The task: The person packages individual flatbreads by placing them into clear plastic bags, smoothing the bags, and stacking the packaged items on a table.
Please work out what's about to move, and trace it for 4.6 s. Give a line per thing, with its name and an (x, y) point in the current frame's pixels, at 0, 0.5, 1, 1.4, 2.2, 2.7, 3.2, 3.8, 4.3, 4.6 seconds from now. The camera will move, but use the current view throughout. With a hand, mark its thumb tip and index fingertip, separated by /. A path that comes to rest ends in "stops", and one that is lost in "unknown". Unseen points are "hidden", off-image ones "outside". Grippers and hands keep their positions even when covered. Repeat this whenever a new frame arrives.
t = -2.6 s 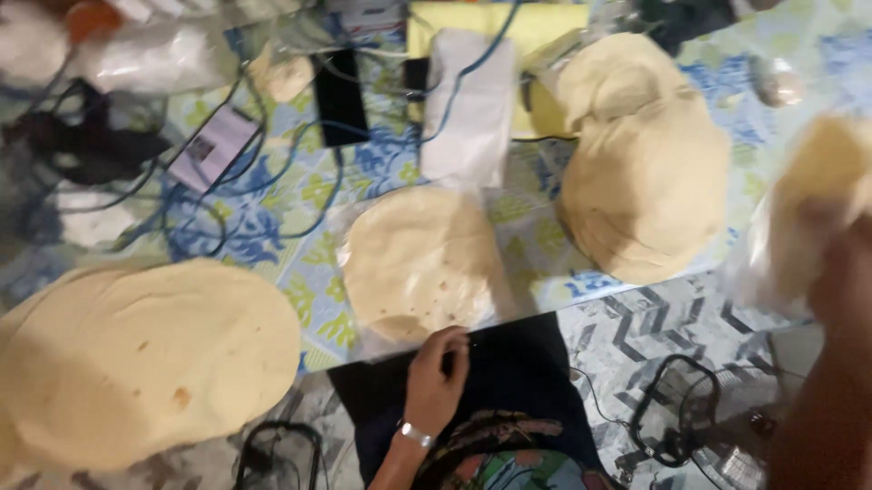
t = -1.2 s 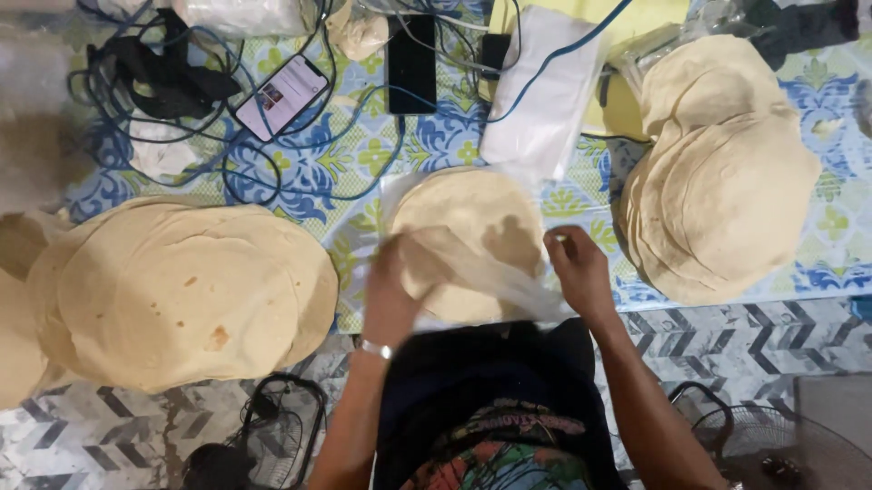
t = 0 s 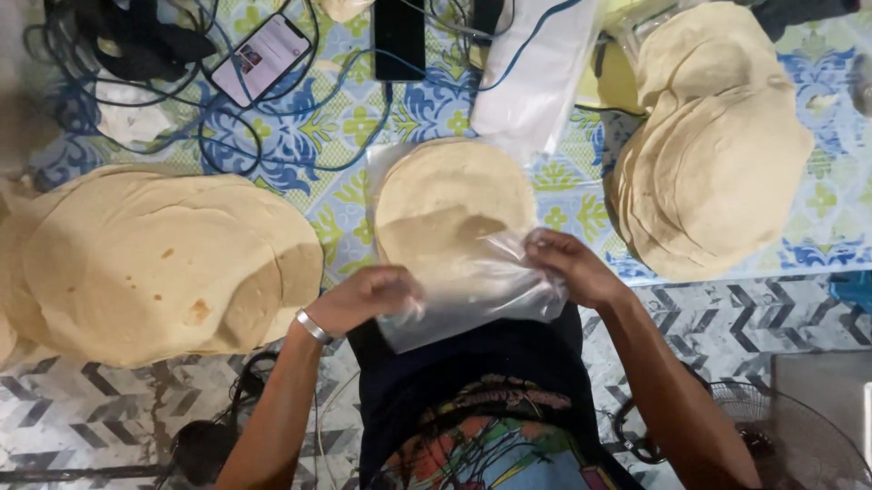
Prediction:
clear plastic sheet: (470, 293) (467, 253) (457, 279) (450, 241) (449, 229) (448, 227) (460, 230) stops
round flatbread: (736, 170) (736, 170) (736, 170) (736, 170) (736, 170) (736, 170) (736, 170) (736, 170) (749, 195) outside
left hand: (416, 311)/(424, 299) (391, 221)/(397, 219) (392, 254)/(398, 250) (374, 191)/(360, 171) (461, 255)/(438, 208) (466, 296)/(445, 212) (441, 260)/(429, 219) (461, 282)/(454, 254) (521, 319)/(522, 298) (522, 321)/(526, 297)
right hand: (526, 253)/(525, 261) (536, 192)/(528, 203) (533, 220)/(527, 228) (518, 179)/(522, 178) (522, 193)/(537, 181) (531, 247)/(546, 224) (513, 245)/(534, 200) (707, 233)/(719, 226) (758, 221)/(773, 220) outside

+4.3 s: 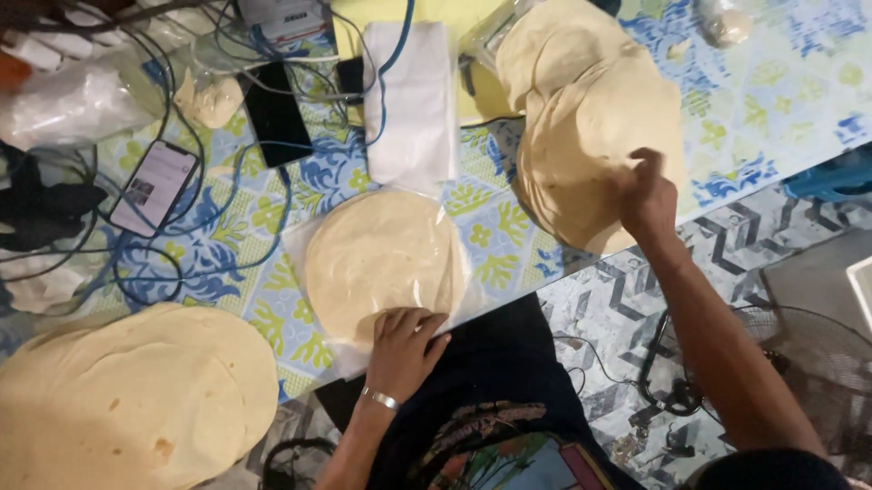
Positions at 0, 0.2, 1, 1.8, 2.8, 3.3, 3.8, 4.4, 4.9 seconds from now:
round flatbread: (627, 143) (762, 85) (383, 288) (373, 272) stops
clear plastic sheet: hidden hidden hidden hidden (415, 132) (431, 249) (417, 321) (420, 382) (376, 293)
clear plastic sheet: hidden hidden hidden hidden hidden hidden (609, 270) (531, 386) (479, 279)
left hand: (449, 337)/(445, 317) (451, 339)/(448, 315) (345, 316)/(331, 300) (345, 305)/(315, 284) (392, 277)/(369, 254) (434, 279)/(431, 279) (330, 332)/(330, 324) (349, 360)/(357, 350) (295, 277)/(290, 270)
right hand: (644, 163)/(656, 157) (849, 67)/(827, 70) (431, 235)/(427, 231) (421, 242)/(425, 217) (464, 144)/(474, 148) (447, 283)/(448, 271) (657, 229)/(662, 223) (462, 323)/(430, 309) (422, 224)/(410, 204)

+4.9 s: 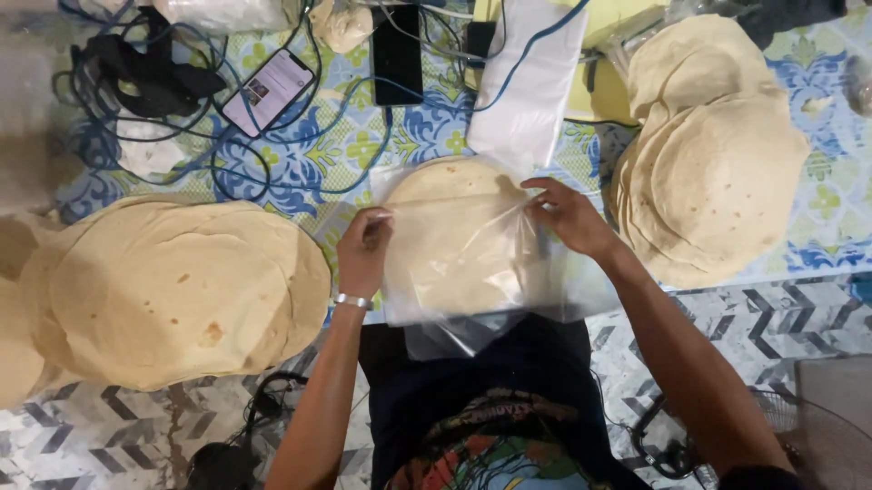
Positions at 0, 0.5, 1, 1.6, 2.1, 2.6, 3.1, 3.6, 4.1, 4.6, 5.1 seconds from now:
clear plastic sheet: (461, 265) (460, 249) (461, 250) (465, 247) (465, 247) (465, 247) (465, 247) hidden hidden hidden hidden
clear plastic sheet: (565, 286) (570, 270) (582, 264) (665, 311) (678, 306) (641, 356) (595, 416) (520, 339) (522, 361) (479, 310) (458, 266)
round flatbread: (733, 177) (733, 177) (733, 177) (733, 177) (751, 206) (620, 257) (484, 311) (456, 245) stops
left hand: (389, 225)/(387, 216) (383, 202)/(356, 179) (384, 200)/(354, 179) (415, 316)/(405, 298) (457, 319)/(451, 296) (507, 336)/(504, 318) (424, 322)/(416, 291) (391, 258)/(378, 236) (525, 341)/(517, 309) (438, 293)/(428, 284) (399, 235)/(387, 225)
right hand: (527, 214)/(521, 192) (526, 182)/(520, 173) (521, 172)/(526, 157) (671, 229)/(697, 221) (773, 208)/(781, 210) unknown

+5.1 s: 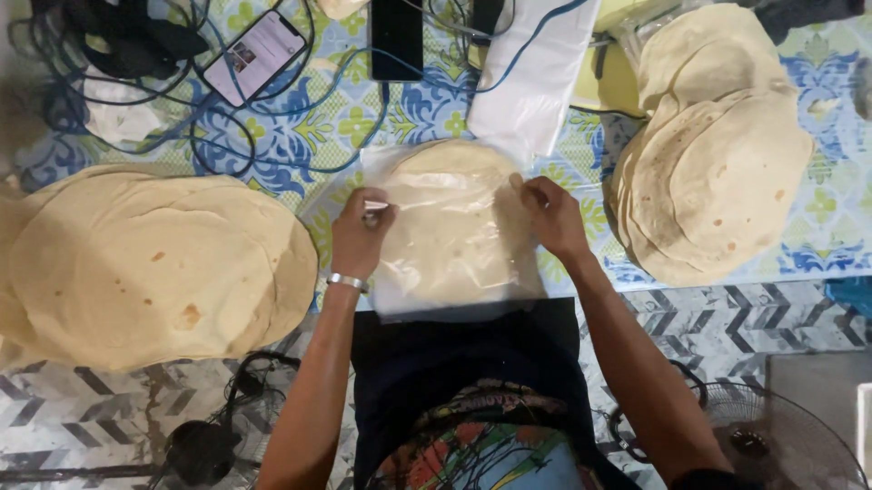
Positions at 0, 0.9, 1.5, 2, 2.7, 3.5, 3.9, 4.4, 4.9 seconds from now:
round flatbread: (737, 171) (737, 171) (737, 171) (774, 200) outside (459, 248) (450, 231) stops
left hand: (395, 209)/(382, 198) (384, 185)/(370, 178) (419, 234)/(386, 192) (418, 293)/(403, 271) (488, 306)/(489, 295) (395, 250)/(381, 228) (377, 240)/(366, 219) (447, 219)/(426, 177) (455, 221)/(429, 175)
right hand: (521, 197)/(528, 191) (527, 168)/(534, 168) (538, 185)/(553, 147) (723, 199)/(733, 198) outside (547, 210)/(535, 208) (525, 215)/(537, 219) (488, 213)/(499, 183) (554, 102)/(557, 104)

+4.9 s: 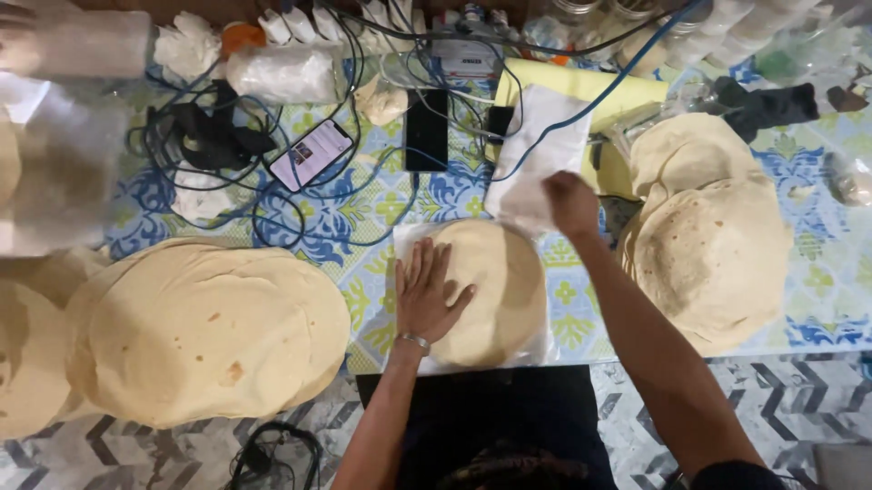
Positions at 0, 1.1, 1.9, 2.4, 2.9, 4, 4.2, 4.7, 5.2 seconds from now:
clear plastic sheet: (538, 170) (517, 333) (503, 354) (485, 366) (527, 443) (459, 310) (463, 300) stops
clear plastic sheet: hidden (820, 377) (603, 431) (760, 316) (686, 473) (576, 348) (576, 339) (662, 389) (570, 429)
left hand: (467, 284)/(443, 245) (451, 303)/(453, 296) (450, 350)/(436, 363) (428, 342)/(455, 360) (467, 355)/(502, 402) (399, 277)/(392, 269) (394, 264)/(381, 252) (452, 318)/(432, 281) (470, 344)/(437, 285)
right hand: (547, 185)/(550, 187) (746, 370)/(722, 354) (585, 338)/(577, 347) (684, 362)/(675, 352) (590, 429)/(550, 357) (524, 266)/(524, 268) (517, 252)/(519, 252) (582, 305)/(598, 298) (507, 356)/(542, 323)

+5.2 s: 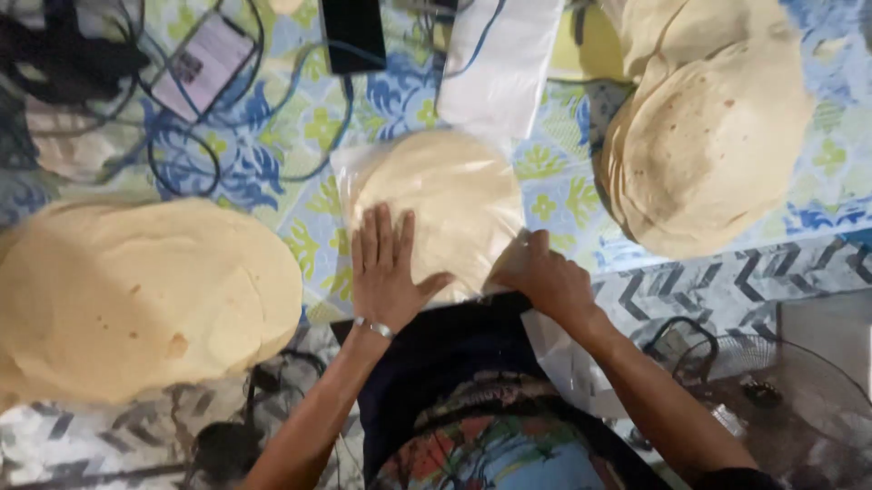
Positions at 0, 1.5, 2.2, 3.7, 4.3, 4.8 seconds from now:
clear plastic sheet: (433, 222) (456, 228) hidden hidden hidden hidden
clear plastic sheet: (565, 347) (799, 277) (536, 326) (550, 300) (468, 298) (442, 280)
round flatbread: (711, 143) outside (434, 237) (433, 219) stops
clear plastic sheet: hidden hidden hidden (594, 389) (568, 393) (582, 322)
left hand: (453, 273)/(408, 210) (513, 302)/(512, 278) (377, 252)/(354, 226) (511, 320)/(500, 302) (446, 318)/(409, 290) (382, 242)/(382, 227)
right hand: (497, 278)/(535, 237) outside (510, 203)/(516, 207) (610, 244)/(613, 222) (546, 301)/(532, 288) (533, 198)/(533, 211)

